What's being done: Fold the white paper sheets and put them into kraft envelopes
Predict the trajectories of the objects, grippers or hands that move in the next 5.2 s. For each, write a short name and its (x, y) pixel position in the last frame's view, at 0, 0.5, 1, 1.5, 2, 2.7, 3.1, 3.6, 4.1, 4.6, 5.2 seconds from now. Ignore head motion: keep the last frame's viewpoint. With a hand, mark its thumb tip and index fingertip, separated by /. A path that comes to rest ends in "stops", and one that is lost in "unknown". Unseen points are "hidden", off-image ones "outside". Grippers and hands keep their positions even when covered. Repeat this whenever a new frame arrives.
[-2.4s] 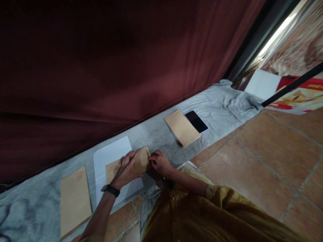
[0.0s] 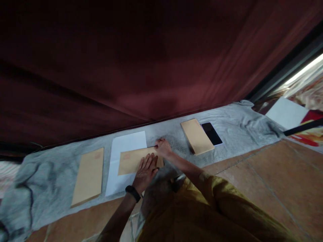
kraft envelope: (141, 161) (157, 141) (167, 146) stops
left hand: (157, 170)/(157, 158) (158, 170)/(159, 157) (166, 170)/(168, 159) (169, 166)/(170, 158) (170, 170)/(172, 159) (168, 168)/(168, 164) (167, 167)/(167, 163) (167, 164)/(167, 163) (175, 173)/(178, 163) (174, 178)/(177, 165) (175, 177)/(175, 164)
right hand: (155, 147)/(155, 148) (172, 149)/(174, 151) unknown

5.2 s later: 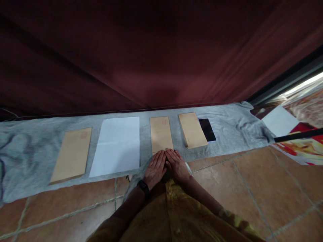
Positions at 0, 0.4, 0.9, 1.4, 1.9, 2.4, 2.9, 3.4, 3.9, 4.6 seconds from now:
left hand: (164, 167)/(166, 154) (164, 167)/(165, 154) (162, 166)/(161, 153) (158, 167)/(157, 153) (158, 166)/(157, 154) (154, 154)/(151, 149) (154, 152)/(151, 149) (156, 151)/(152, 153) (156, 151)/(154, 153) (159, 151)/(155, 153)
right hand: (167, 163)/(164, 152) (168, 163)/(165, 153) (168, 163)/(166, 153) (172, 162)/(171, 152) (163, 164)/(162, 153) (162, 164)/(160, 153) (161, 164)/(159, 153) (161, 164)/(160, 153) (166, 163)/(165, 152) (169, 160)/(165, 149)

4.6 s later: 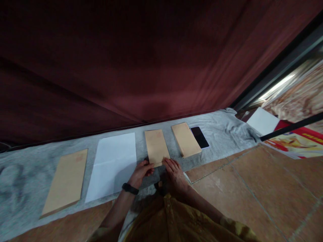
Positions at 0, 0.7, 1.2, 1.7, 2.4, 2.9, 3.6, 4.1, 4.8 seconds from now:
kraft envelope: (157, 147) (158, 141) (158, 146) (157, 147) (155, 147) (156, 147) (156, 147) (155, 146) (172, 137)
left hand: (156, 165)/(152, 167) (156, 159)/(155, 162) (162, 164)/(159, 164) unknown
right hand: (167, 173)/(162, 162) (171, 151)/(170, 152) (164, 162)/(168, 166) (172, 168)/(171, 166) (162, 175)/(158, 165) (163, 175)/(159, 164) (171, 167)/(168, 159) (169, 160)/(168, 159) (183, 149)/(183, 147)

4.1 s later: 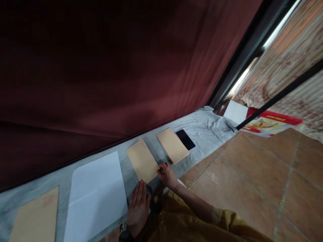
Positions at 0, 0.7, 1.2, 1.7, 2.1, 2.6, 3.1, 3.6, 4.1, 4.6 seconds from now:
kraft envelope: (143, 161) (158, 147) (171, 145) stops
right hand: (160, 172)/(159, 170) (171, 157)/(171, 154) (184, 153)/(185, 149) (185, 153)/(186, 149) (185, 154)/(186, 149) (186, 154)/(186, 150) (186, 153)/(187, 150) (177, 160)/(174, 157) (132, 197)/(130, 196) (130, 193)/(130, 197)

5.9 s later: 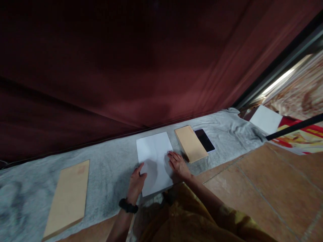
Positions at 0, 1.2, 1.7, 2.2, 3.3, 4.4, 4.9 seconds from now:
white paper sheet: (156, 161) (157, 160) (158, 161) (158, 161) (158, 162) (158, 168) (154, 159)
left hand: (144, 173)/(144, 164) (151, 174)/(146, 164) (149, 176)/(147, 166) (156, 179)/(153, 169) (149, 192)/(154, 181) (141, 194)/(139, 180) (142, 175)/(141, 178)
right hand: (170, 162)/(166, 156) (173, 163)/(170, 155) (173, 164)/(170, 156) (176, 169)/(172, 160) (178, 182)/(173, 171) (178, 172)/(172, 166) (174, 161)/(173, 155)

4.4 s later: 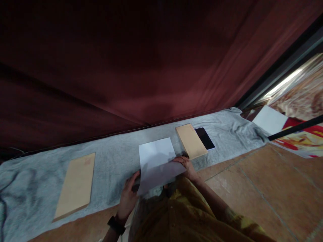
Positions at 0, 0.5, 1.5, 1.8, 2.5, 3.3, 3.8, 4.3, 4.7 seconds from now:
white paper sheet: (158, 163) (155, 154) (157, 153) stops
left hand: (141, 187)/(140, 174) (143, 169)/(142, 171) (143, 168)/(142, 172) (143, 169)/(143, 173) (148, 170)/(146, 165) (157, 179)/(153, 168) (160, 177)/(157, 165) (150, 180)/(146, 170) (146, 169)/(143, 166)
right hand: (177, 167)/(172, 162) (174, 157)/(174, 152) (164, 165)/(162, 156) (159, 172)/(156, 163) (169, 170)/(166, 161) (170, 171)/(167, 161) (165, 172)/(164, 161) (173, 170)/(172, 159) (168, 174)/(165, 164)

